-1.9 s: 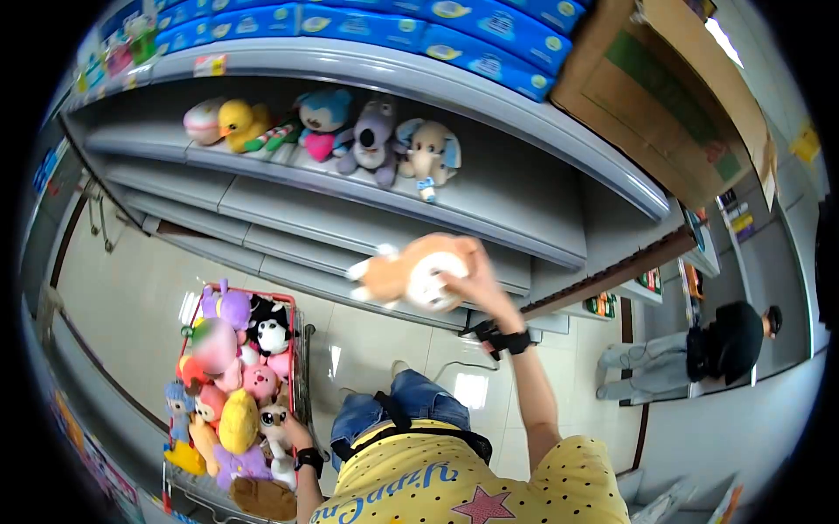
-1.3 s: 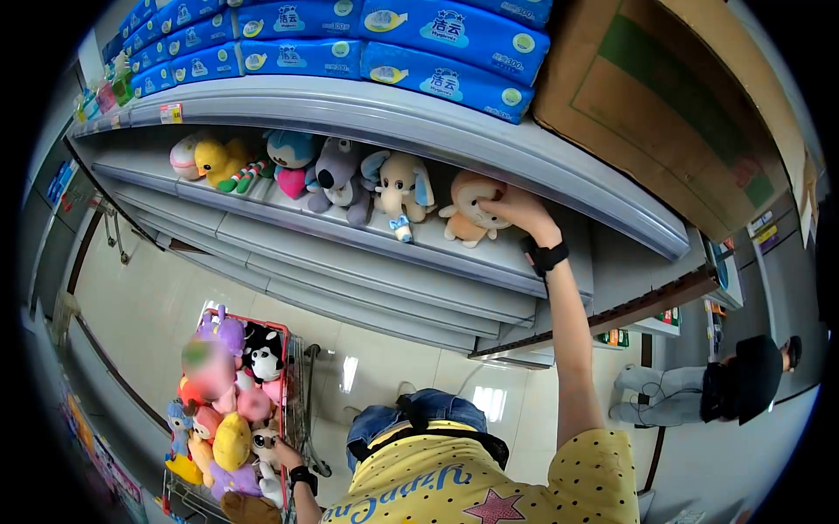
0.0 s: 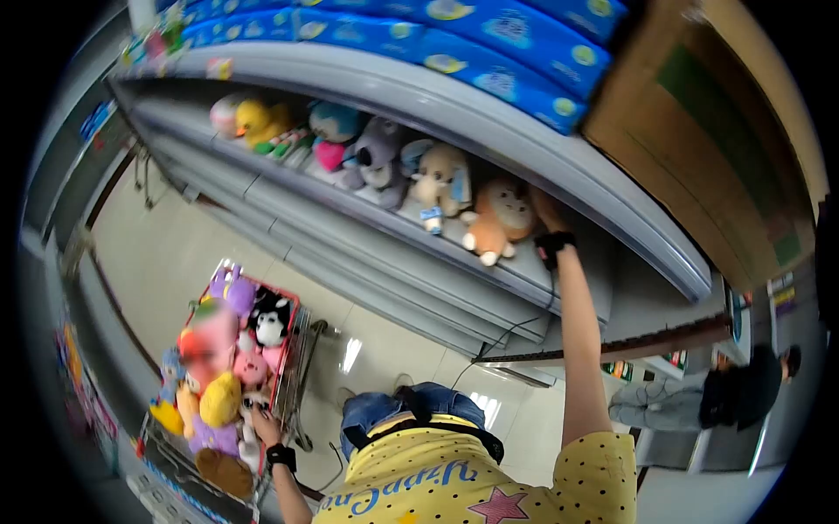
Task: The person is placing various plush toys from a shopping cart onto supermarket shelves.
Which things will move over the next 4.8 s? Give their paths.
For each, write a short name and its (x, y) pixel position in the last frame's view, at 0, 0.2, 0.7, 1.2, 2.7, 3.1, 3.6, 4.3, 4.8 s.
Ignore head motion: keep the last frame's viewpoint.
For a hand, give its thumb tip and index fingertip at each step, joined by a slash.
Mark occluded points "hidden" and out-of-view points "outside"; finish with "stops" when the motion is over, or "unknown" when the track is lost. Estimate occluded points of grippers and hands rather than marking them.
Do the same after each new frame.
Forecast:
orange plush with white face: (499, 219) (482, 217) stops
brown plush toy: (224, 473) (224, 473) (224, 473) (205, 467) (564, 290) (580, 246) (568, 235) (536, 244) (536, 244)
black and white panda plush: (270, 320) (270, 320) (270, 320) (270, 320) (270, 320) (270, 320) (270, 320) (270, 320) (259, 306)
left hand: (265, 409)/(255, 401) (243, 436)/(234, 433) (253, 440)/(240, 435) (207, 462)/(189, 462) (250, 353)/(245, 345) (247, 373)/(238, 364) (253, 394)/(246, 388) (239, 373)/(226, 358) (268, 330)/(265, 308)
right hand: (531, 180)/(536, 170) (547, 212)/(544, 199) (306, 359)/(305, 357) (230, 395)/(215, 382) (556, 316)/(571, 291) (581, 255)/(599, 235) (570, 254)/(578, 241) (502, 305)/(505, 291) (420, 388)/(421, 376)

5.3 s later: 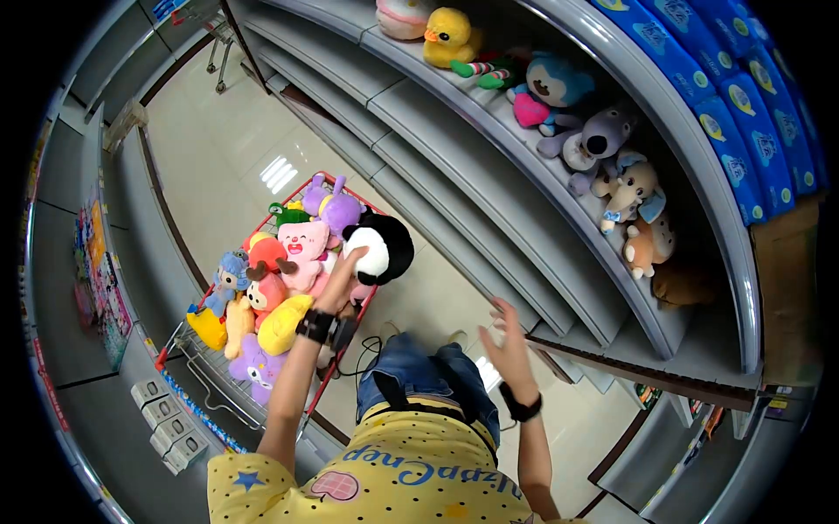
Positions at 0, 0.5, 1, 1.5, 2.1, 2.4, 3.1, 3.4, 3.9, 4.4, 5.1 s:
black and white panda plush: (378, 249) (499, 295) (696, 340) (684, 316) (684, 323) stops
red-rimmed shopping cart with blue handle: (278, 304) (278, 304) (278, 304) (278, 304) (278, 304) (278, 304) (285, 316) (278, 314) (245, 277) (217, 214) (190, 171)
left hand: (367, 249)/(368, 241) (509, 312)/(491, 289) (494, 283)/(493, 279) (373, 294)/(370, 282) (347, 343)/(336, 334) (328, 394)/(315, 388) (267, 454)/(257, 460) (264, 449)/(253, 454) (223, 408)/(210, 412) (176, 333)/(166, 339) (138, 261)/(131, 266)
right hand: (485, 328)/(498, 298) (529, 328)/(568, 292) (689, 350)/(699, 342) (686, 325)/(692, 316) (682, 361)/(691, 357) (529, 332)/(527, 327) (334, 308)/(346, 316) (331, 303)/(342, 315) (306, 274)/(315, 268) (270, 211)/(271, 219) (225, 154)/(228, 161)

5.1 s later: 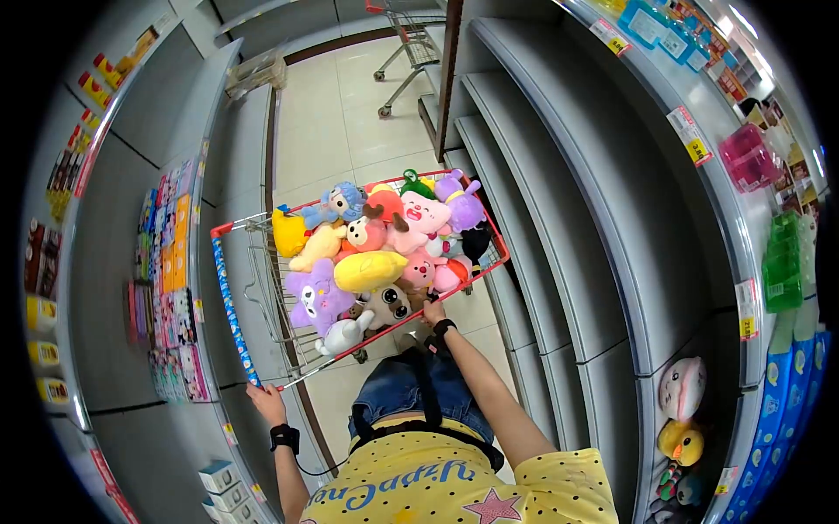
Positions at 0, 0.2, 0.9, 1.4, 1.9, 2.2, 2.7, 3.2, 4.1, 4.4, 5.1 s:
red-rimmed shopping cart with blue handle: (362, 271) (353, 258) (340, 251) (350, 236) stops
purple bunny plush with yellow scarf: (460, 202) (460, 202) (444, 176) (444, 192) (481, 217) (428, 322) (501, 391) (657, 451) (667, 438) (667, 451) (671, 430)
left hand: (265, 383)/(249, 378) (253, 362)/(238, 357) (253, 335)/(230, 324) (320, 337)/(303, 312) (309, 337)/(300, 311) (366, 336)/(360, 281) (471, 395)/(490, 376) (563, 415)/(582, 406) (508, 369)/(522, 362) (495, 364)/(510, 354) (416, 312)/(428, 299)
right hand: (425, 296)/(422, 302) (416, 279)/(412, 292) (444, 197)/(464, 171) (444, 192)/(468, 194) (532, 236)/(496, 234) (491, 314)/(476, 307) (501, 442)/(561, 391) (672, 461)/(684, 449) (687, 468)/(704, 461) (693, 452)/(691, 435) (688, 449)/(700, 444)

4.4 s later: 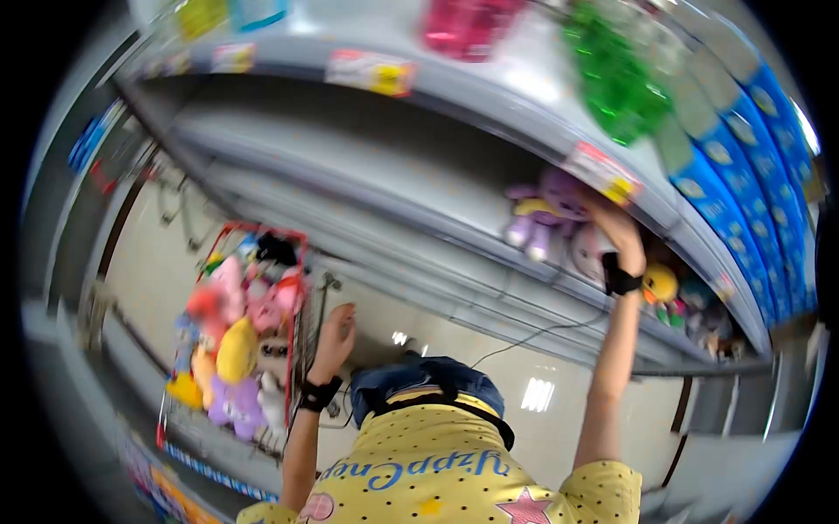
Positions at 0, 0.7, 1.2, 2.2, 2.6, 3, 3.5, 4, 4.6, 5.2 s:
purple bunny plush with yellow scarf: (548, 208) (535, 194) (554, 197) (545, 199) (580, 204) stops
white bunny plush with closed eyes: (271, 401) (271, 401) (271, 401) (271, 401) (271, 401) (271, 401) (271, 401) (271, 401) (218, 430) (133, 373)
left hand: (345, 324)/(345, 308) (279, 355)/(273, 340) (311, 340)/(307, 326) (442, 269)/(448, 250) (311, 344)/(300, 326) (284, 379)/(271, 359) (272, 393)/(262, 376) (249, 394)/(242, 382) (204, 424)/(193, 418) (113, 366)/(114, 370)
right hand: (570, 179)/(554, 175) (570, 183)/(579, 168) (577, 199)/(589, 178) (579, 188)/(579, 176) (593, 209)/(611, 190) (508, 223)/(515, 196) (261, 313)/(249, 305) (267, 307)/(262, 300) (222, 300)/(219, 298) (155, 397)/(138, 363)

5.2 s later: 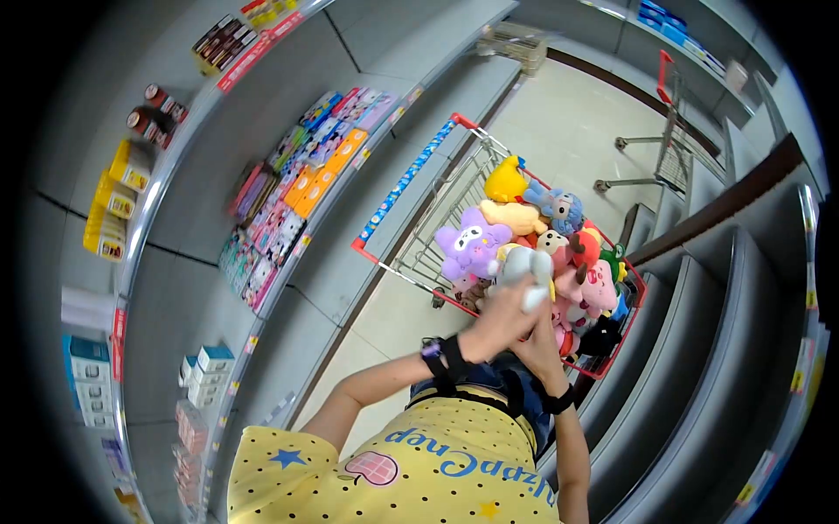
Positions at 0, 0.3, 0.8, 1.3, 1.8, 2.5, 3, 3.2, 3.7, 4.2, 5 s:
white bunny plush with closed eyes: (526, 275) (597, 336) (622, 500) outside outside outside outside outside outside stops
left hand: (543, 300)/(537, 287) (555, 389)/(568, 369) (474, 297)/(478, 295) (504, 307)/(503, 305) (502, 310)/(502, 307) (502, 313)/(502, 309) (504, 314)/(506, 310) (505, 317)/(507, 314) (505, 317)/(507, 314) (505, 319)/(507, 315) (451, 283)/(454, 274)
right hand: (506, 331)/(539, 292) (555, 353)/(586, 346) (613, 516)/(623, 523) outside outside outside outside outside outside outside (572, 354)/(579, 345)

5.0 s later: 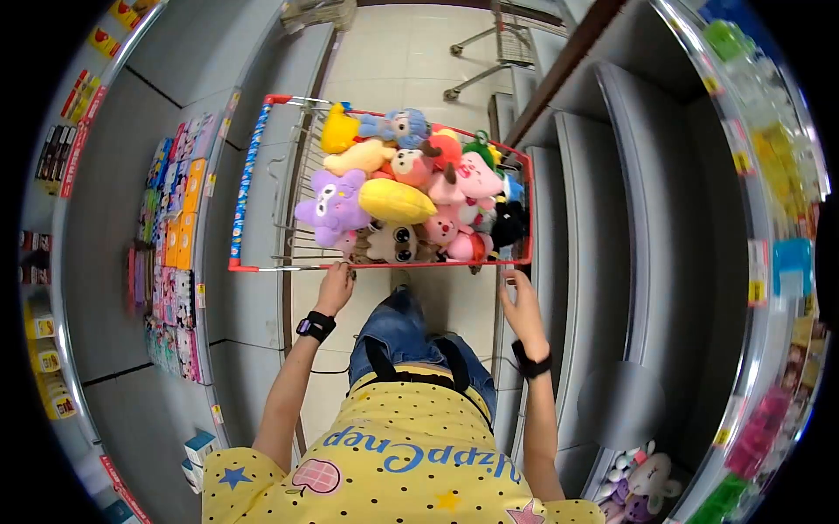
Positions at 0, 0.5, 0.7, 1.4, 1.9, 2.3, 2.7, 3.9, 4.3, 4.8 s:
big-eyed beige cat plush: (392, 242) (399, 245) (395, 240) (388, 248) (392, 239) (451, 234) (575, 301) (667, 402) (661, 398) (661, 398)
left hand: (350, 276)/(348, 266) (338, 256)/(340, 253) (350, 262)/(350, 253) (361, 256)/(356, 221) (368, 246)/(354, 210) (415, 259)/(421, 215) (400, 265)/(413, 240) (374, 254)/(373, 242) (371, 249)/(371, 240) (339, 240)/(341, 227)
right hand: (504, 286)/(507, 274) (400, 248)/(407, 238) (394, 250)/(396, 244) (408, 232)/(405, 243) (419, 226)/(408, 241) (482, 236)/(466, 230) (581, 327)/(610, 311) (666, 419)/(691, 416) (637, 426)/(674, 428) (480, 263)/(485, 248)

